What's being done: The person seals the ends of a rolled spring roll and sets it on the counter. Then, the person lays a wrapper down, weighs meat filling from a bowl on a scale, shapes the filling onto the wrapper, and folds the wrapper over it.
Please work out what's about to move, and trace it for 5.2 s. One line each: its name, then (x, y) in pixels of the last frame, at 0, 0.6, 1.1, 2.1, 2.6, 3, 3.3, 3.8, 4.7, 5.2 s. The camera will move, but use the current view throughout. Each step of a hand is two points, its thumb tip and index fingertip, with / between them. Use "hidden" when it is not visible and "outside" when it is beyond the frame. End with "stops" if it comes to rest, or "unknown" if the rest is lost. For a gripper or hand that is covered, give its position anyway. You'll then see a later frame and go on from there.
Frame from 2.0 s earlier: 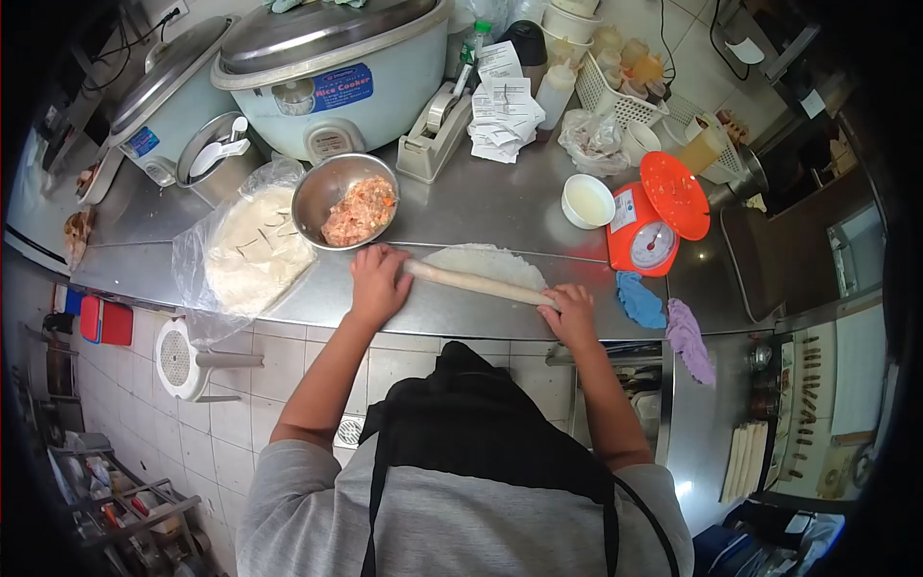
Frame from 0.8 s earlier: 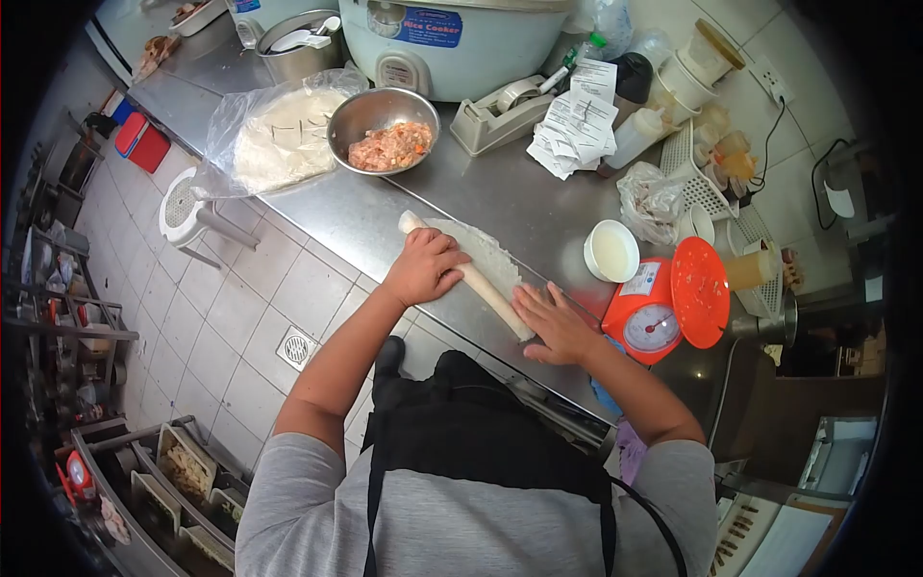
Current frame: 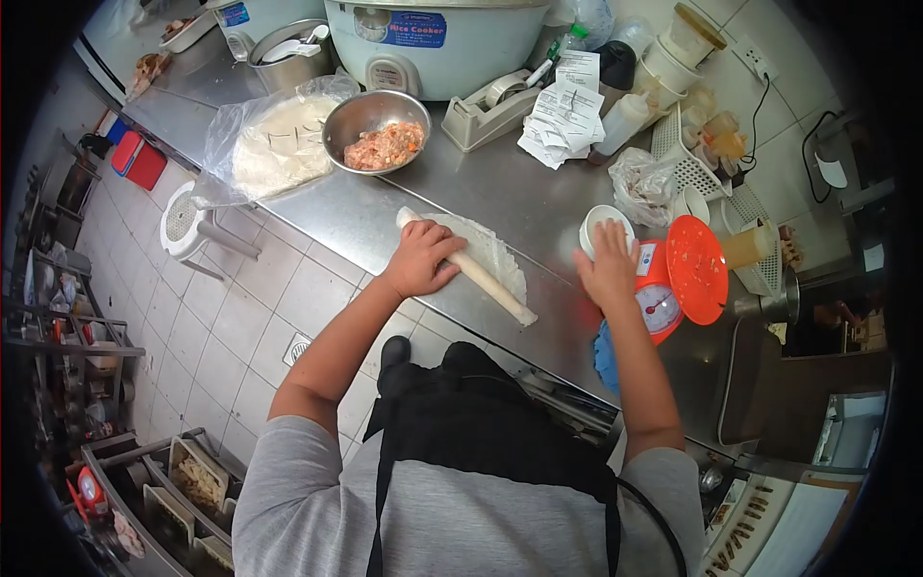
long spring roll: (467, 265) (455, 252) (454, 256) (456, 257) (471, 267) (472, 268) (478, 262) (472, 247) (493, 234) (475, 256)
left hand: (454, 266)/(462, 247) (417, 242)/(421, 222) (416, 241)/(419, 216) (417, 241)/(417, 209) (424, 248)/(429, 220) (434, 251)/(440, 235) (438, 236)/(436, 224) (450, 226)/(450, 214) (482, 236)/(487, 223) (465, 246)/(467, 227)
right hand: (573, 256)/(597, 229) (458, 271)/(470, 235) (578, 221)/(593, 216) (474, 273)/(488, 223) (508, 332)/(525, 279) (502, 312)/(512, 292) (524, 299)/(529, 293) (494, 270)/(498, 263) (501, 239)/(506, 231) (472, 269)/(481, 256)

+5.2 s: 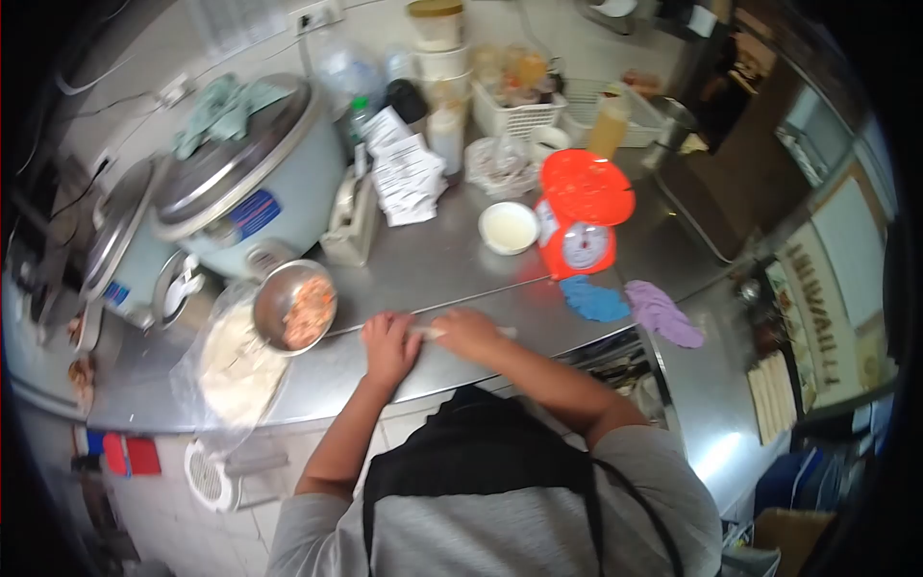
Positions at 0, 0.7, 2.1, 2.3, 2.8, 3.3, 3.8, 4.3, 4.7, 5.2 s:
long spring roll: (434, 332) (424, 287) (435, 281) (442, 284) (432, 303) (402, 282) (466, 310) (449, 290) (442, 302) (436, 295)
left hand: (421, 333)/(411, 320) (442, 256)/(439, 254) (454, 277)/(447, 261) (457, 277)/(452, 263) (464, 272)/(459, 272) (290, 230)/(319, 233) (447, 336)/(486, 286) (477, 281)/(473, 270) (476, 291)/(478, 287) (452, 292)/(452, 275)
right hand: (440, 341)/(438, 327) (468, 289)/(441, 260) (460, 281)/(445, 274) (465, 277)/(443, 272) (477, 278)/(453, 271) (472, 329)/(461, 304) (491, 255)/(468, 218) (491, 293)/(466, 274) (478, 286)/(454, 279) (457, 296)/(446, 287)

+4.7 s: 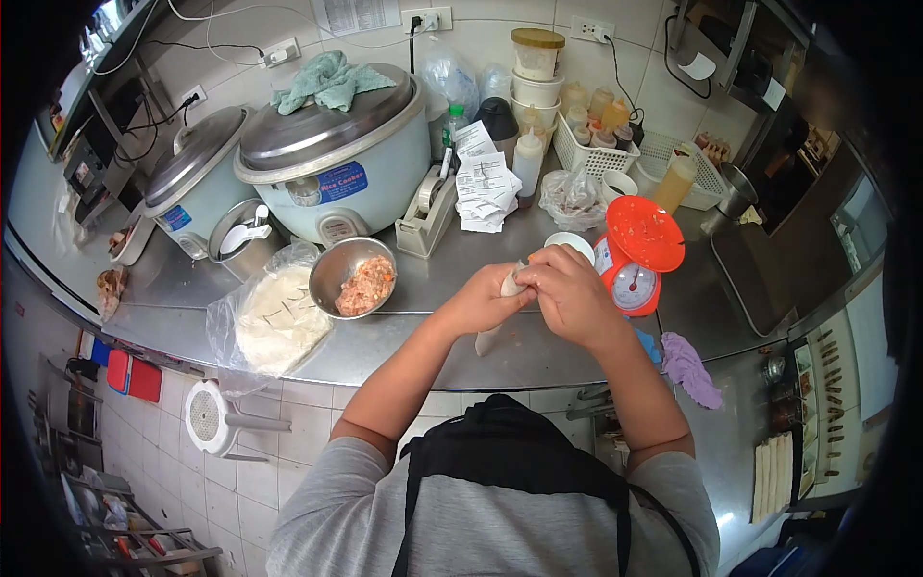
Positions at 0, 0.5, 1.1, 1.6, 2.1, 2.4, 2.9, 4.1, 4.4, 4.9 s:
long spring roll: (505, 296) (501, 288) (508, 286) (510, 294) (473, 321) (486, 301) (619, 368) hidden hidden hidden
left hand: (536, 294)/(537, 292) (513, 292)/(516, 277) (523, 288)/(518, 276) (526, 288)/(521, 283) (517, 281)/(516, 278) (432, 216)/(484, 235) (571, 280)/(598, 302) (604, 348)/(604, 349) (437, 332)/(437, 327) (217, 348)/(205, 361)
right hand: (540, 287)/(523, 276) (521, 291)/(514, 280) (522, 282)/(522, 275) (531, 292)/(514, 283) (516, 302)/(490, 269) (479, 337)/(484, 304) (613, 400)/(617, 384) (702, 411)/(703, 401) (595, 387)/(591, 377) (378, 332)/(369, 325)

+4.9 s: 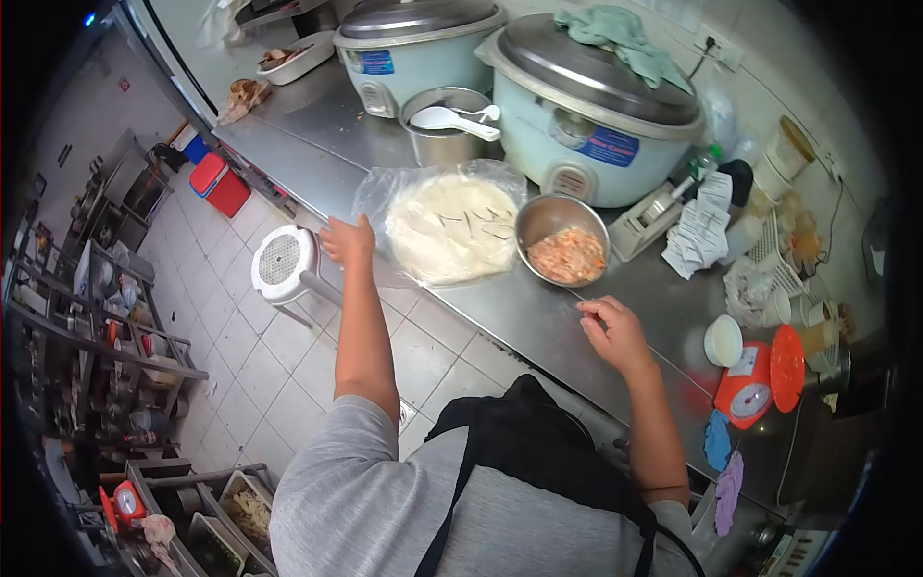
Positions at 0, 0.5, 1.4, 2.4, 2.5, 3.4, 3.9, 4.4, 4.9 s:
thin round wrapper: hidden hidden (440, 228) (391, 180) (364, 136) (686, 317) (636, 361) (674, 398) (636, 347)
left hand: (362, 218)/(339, 223) (411, 213)/(414, 214) (405, 211)/(405, 208) (361, 127)/(368, 129) (368, 100)/(374, 101) (702, 291)/(697, 282) (595, 384)/(606, 384) (645, 401)/(642, 399) (591, 384)/(588, 388)
right hand: (588, 321)/(583, 308) (593, 291)/(589, 278) (614, 316)/(612, 303) (613, 316)/(611, 303) (609, 312)/(607, 298) (731, 336)/(738, 329) (648, 422)/(649, 417) (716, 406)/(714, 403) (663, 285)/(659, 266)

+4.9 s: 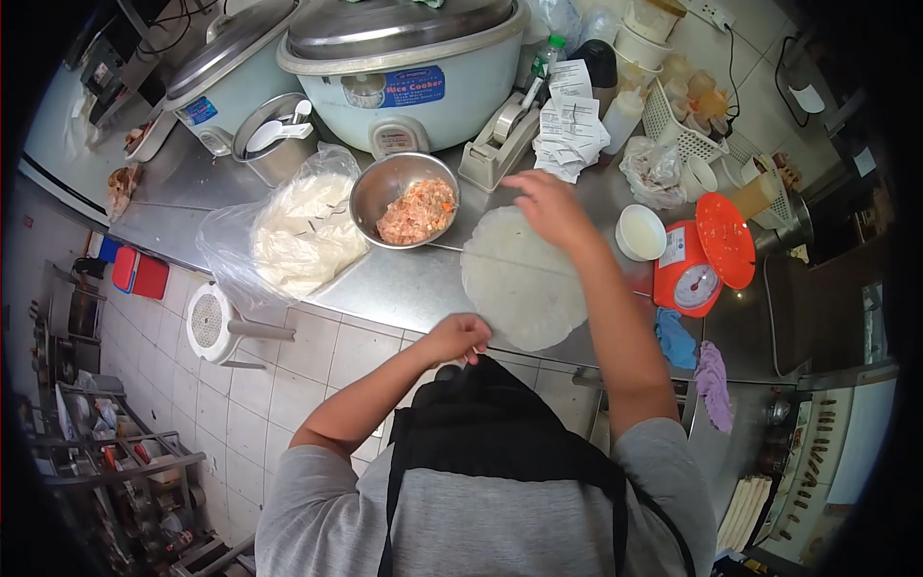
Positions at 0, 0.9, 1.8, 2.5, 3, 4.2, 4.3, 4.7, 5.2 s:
thin round wrapper: (525, 277) (538, 306) stops
portion of meat filling: hidden hidden hidden hidden (416, 234) (725, 247) stops
steel bowl of meat filling: (405, 201) (405, 201) (414, 196) (425, 209) (433, 207) (423, 204) (420, 204) (418, 202) (426, 204)
left hand: (488, 334)/(487, 338) (505, 341)/(506, 335) (389, 225)/(416, 220) (379, 216)/(393, 230) (386, 201)/(385, 198) (406, 258)/(397, 250) (407, 257)/(398, 249) (410, 255)/(395, 246) (418, 257)/(404, 249)
right hand: (520, 202)/(508, 185) (588, 313)/(588, 303) (402, 239)/(432, 232) (417, 212)/(416, 197) (423, 249)/(416, 239) (744, 235)/(748, 234) (757, 233)/(756, 239) (771, 247)/(763, 253) (745, 220)/(739, 218)

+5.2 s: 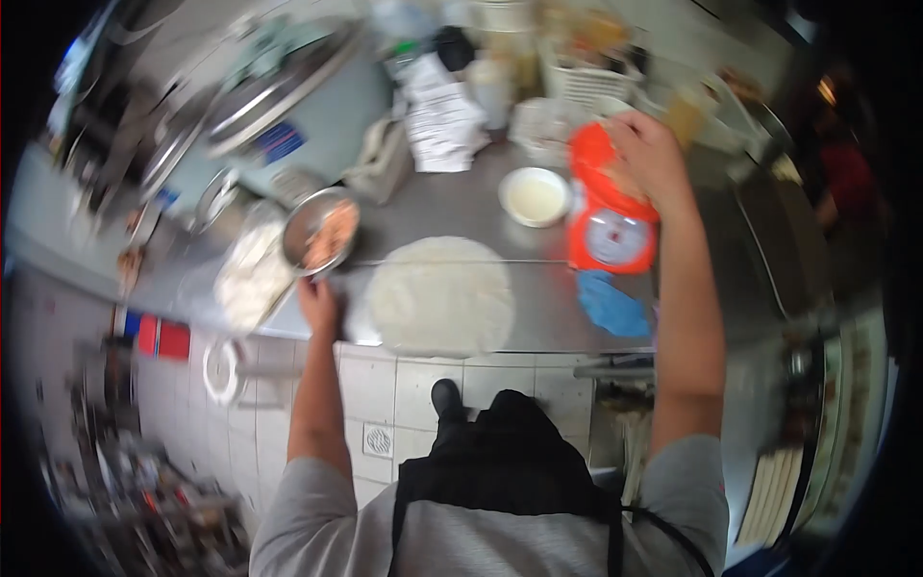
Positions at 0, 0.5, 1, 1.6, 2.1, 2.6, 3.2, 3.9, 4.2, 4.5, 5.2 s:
portion of meat filling: (623, 176) (623, 176) (623, 176) (623, 176) (623, 176) (625, 179) (651, 170) (621, 165) (449, 266) (424, 308) (431, 299)
left hand: (322, 279)/(313, 275) (324, 280)/(314, 280) (327, 281)/(318, 281) (328, 279)/(319, 277) (330, 279)/(319, 275) (330, 280)/(320, 276) (330, 280)/(322, 279) (330, 278)/(325, 281) (331, 279)/(327, 279) (326, 284)/(323, 280) (415, 314)/(415, 282)
right hand: (603, 126)/(602, 128) (327, 233)/(331, 230) (333, 226)/(337, 225) (604, 124)/(599, 123) (643, 144)/(650, 148) (612, 149)/(622, 148) (633, 136)/(644, 143) (621, 142)/(617, 134) (442, 251)/(443, 239) (413, 297)/(415, 291) (435, 325)/(440, 281)

